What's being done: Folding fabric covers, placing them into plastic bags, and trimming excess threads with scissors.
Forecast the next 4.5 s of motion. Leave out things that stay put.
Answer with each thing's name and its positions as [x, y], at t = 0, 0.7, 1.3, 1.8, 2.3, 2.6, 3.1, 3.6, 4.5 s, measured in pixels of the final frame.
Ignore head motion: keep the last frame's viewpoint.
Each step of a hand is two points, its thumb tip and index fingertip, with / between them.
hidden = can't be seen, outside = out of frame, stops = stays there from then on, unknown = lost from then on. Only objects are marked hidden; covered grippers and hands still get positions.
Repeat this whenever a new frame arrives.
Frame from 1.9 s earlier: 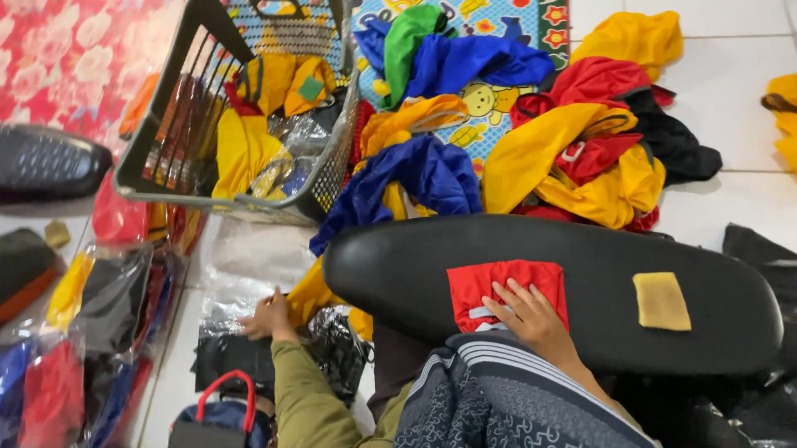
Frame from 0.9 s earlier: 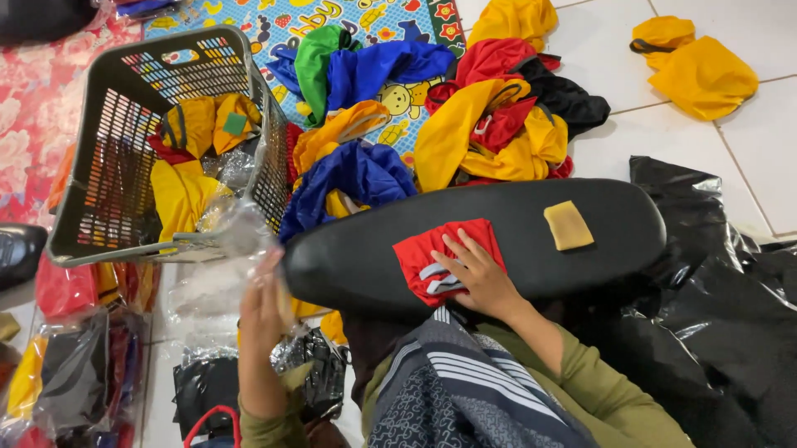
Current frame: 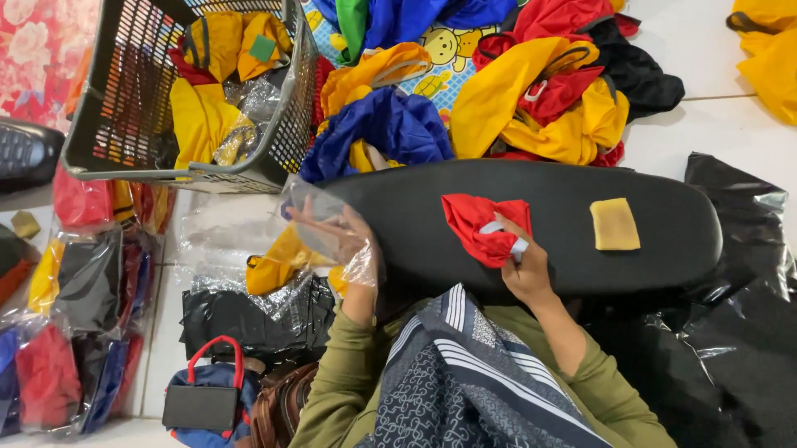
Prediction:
red fabric cover with grey trim: [486, 228] [510, 229] [565, 248] [527, 246] [531, 278] [511, 268] [505, 273] [503, 265] [522, 236]
clear plastic bag: [330, 233] [409, 194] [429, 201] [424, 192] [423, 187] [441, 184] [466, 169] [479, 180] [495, 178]
left hand: [349, 201]/[292, 209] [419, 239]/[421, 194] [473, 222]/[473, 179] [444, 253]/[449, 220] [443, 214]/[455, 203] [465, 223]/[478, 203] [490, 244]/[507, 216] [505, 264]/[524, 238] [487, 238]/[477, 206]
right hand: [500, 242]/[495, 223] [522, 239]/[516, 254] [581, 267]/[605, 247] [552, 254]/[544, 245] [553, 266]/[544, 278] [531, 262]/[527, 273] [511, 266]/[511, 265] [524, 258]/[516, 263] [527, 242]/[530, 230]

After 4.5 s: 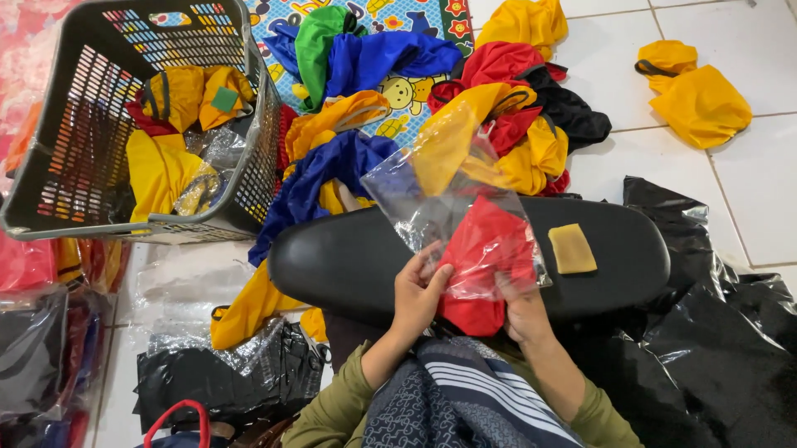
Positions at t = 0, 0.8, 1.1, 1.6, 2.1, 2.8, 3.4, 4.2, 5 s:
red fabric cover with grey trim: [484, 264] [499, 268] [507, 257] [512, 245] [500, 234] [528, 203] [497, 204] [403, 240] [445, 310]
clear plastic bag: [455, 212] [483, 213] [483, 210] [477, 202] [491, 219] [527, 221] [501, 238] [420, 266] [447, 291]
left hand: [453, 269]/[440, 239] [456, 272]/[451, 270] [460, 283]/[462, 278] [473, 298]/[473, 295] [497, 329]/[482, 304] [481, 289]/[478, 274] [453, 342]/[448, 303] [362, 245]/[324, 220] [384, 277]/[399, 258]
right hand: [490, 269]/[491, 257] [496, 291]/[496, 275] [515, 276]/[508, 257] [519, 267]/[494, 257] [493, 270]/[481, 286] [540, 225]/[522, 204] [521, 229]/[502, 201] [493, 368]/[477, 355] [497, 255]/[485, 259]

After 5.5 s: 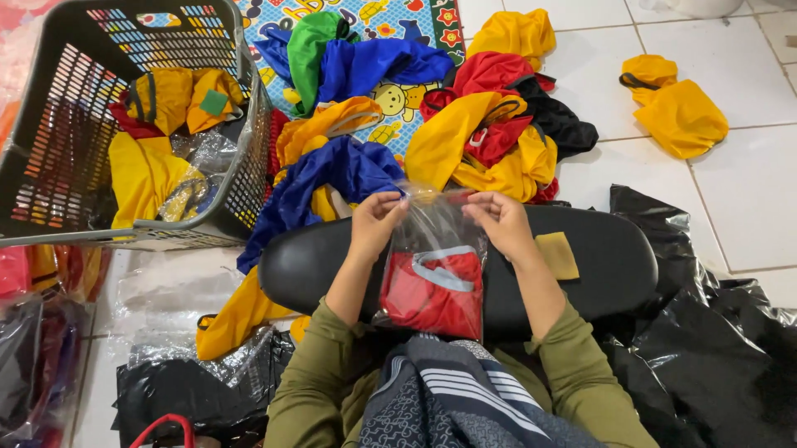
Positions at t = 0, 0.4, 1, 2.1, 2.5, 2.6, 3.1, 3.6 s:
clear plastic bag: [432, 265] [435, 261] [436, 257] [434, 285] [430, 289] [427, 292] [430, 285] [430, 281]
left hand: [406, 207]/[399, 197] [426, 234]/[400, 209] [417, 233]/[381, 206] [386, 267]/[385, 266] [385, 289]/[388, 296] [381, 295]/[391, 297] [373, 305]/[370, 287] [236, 373]/[211, 375]
right hand: [470, 208]/[472, 198] [450, 179]/[459, 170] [455, 150]/[463, 138] [478, 283]/[475, 293] [474, 327]/[464, 328] [470, 330]/[458, 331] [385, 321]/[376, 283] [392, 308]/[383, 270]

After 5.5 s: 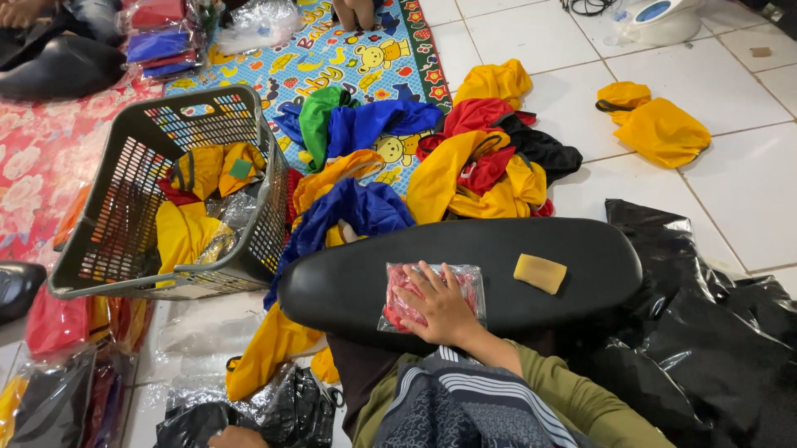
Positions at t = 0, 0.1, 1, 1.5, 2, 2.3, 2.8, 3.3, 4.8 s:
red fabric cover with grey trim: [427, 299] [427, 299] [427, 299] [427, 299] [442, 310] [471, 282] [497, 294] [487, 300] [459, 319]
clear plastic bag: [432, 299] [432, 299] [432, 299] [432, 299] [445, 309] [471, 280] [497, 290] [486, 296] [458, 319]
black plastic mailer bag: hidden hidden [210, 345] [303, 251] [328, 280] [343, 281] [350, 277] [382, 275] [394, 274]
right hand: [400, 323]/[395, 290] [400, 323]/[394, 292] [400, 356]/[391, 295] [415, 360]/[391, 300] [428, 342]/[412, 316] [486, 290]/[481, 274] [529, 259]/[519, 236] [515, 263]/[517, 234] [501, 349]/[474, 332]

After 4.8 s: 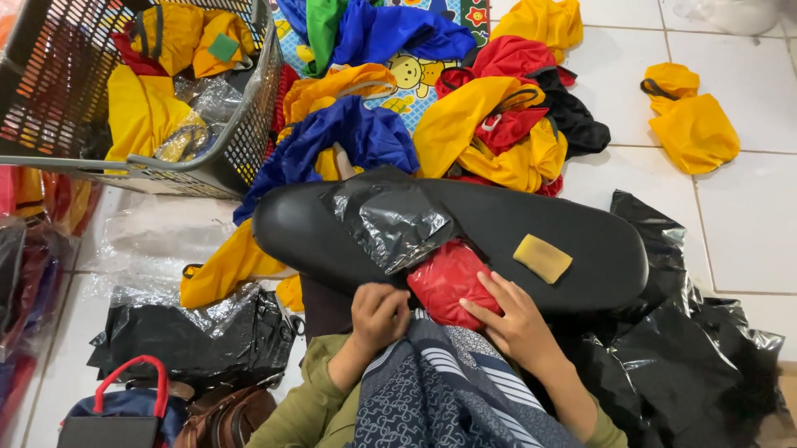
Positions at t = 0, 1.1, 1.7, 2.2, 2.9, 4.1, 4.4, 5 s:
red fabric cover with grey trim: [451, 284] [415, 254] hidden hidden hidden hidden hidden hidden
clear plastic bag: [451, 284] [412, 261] hidden hidden hidden hidden hidden hidden
black plastic mailer bag: [394, 221] [386, 200] [399, 213] [403, 244] [418, 254] [414, 268] [414, 269] [409, 260]
left hand: [402, 296]/[405, 296] [416, 288]/[408, 288] [411, 292]/[408, 291] [367, 299]/[356, 291] [407, 303]/[414, 284] [394, 347]/[385, 347] [406, 344]/[403, 268] [384, 268]/[395, 270]
right hand: [484, 320]/[464, 301] [430, 259]/[425, 250] [413, 261]/[426, 267] [457, 277]/[444, 253] [445, 298]/[438, 273] [445, 303]/[432, 290] [464, 290]/[445, 283] [441, 261]/[439, 261]

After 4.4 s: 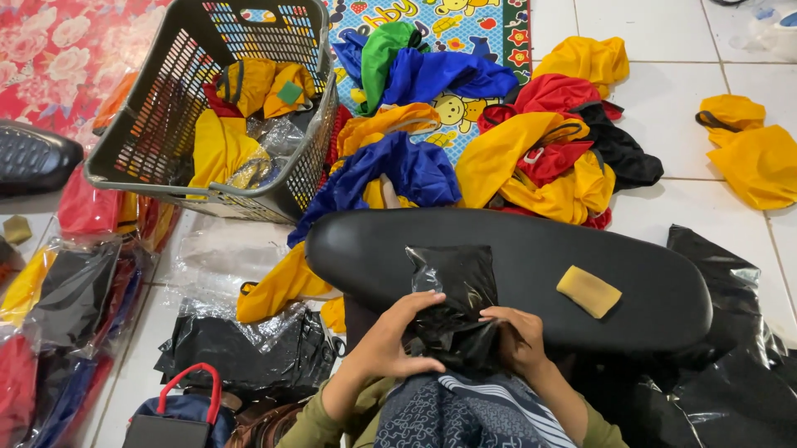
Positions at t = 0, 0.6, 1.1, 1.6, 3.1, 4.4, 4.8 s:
black plastic mailer bag: [453, 299] [448, 291] [448, 287] [456, 278] [453, 268] hidden hidden
left hand: [444, 372]/[442, 297] [424, 298]/[434, 300] [426, 298]/[417, 310] [482, 304]/[481, 268] [447, 275]/[448, 246] [489, 191]/[494, 174] [424, 130]/[420, 118]
right hand: [503, 323]/[483, 316] [480, 294]/[477, 294] [482, 289]/[479, 301] [490, 289]/[494, 257] [451, 292]/[474, 253] [777, 383]/outside [559, 181]/[559, 162]

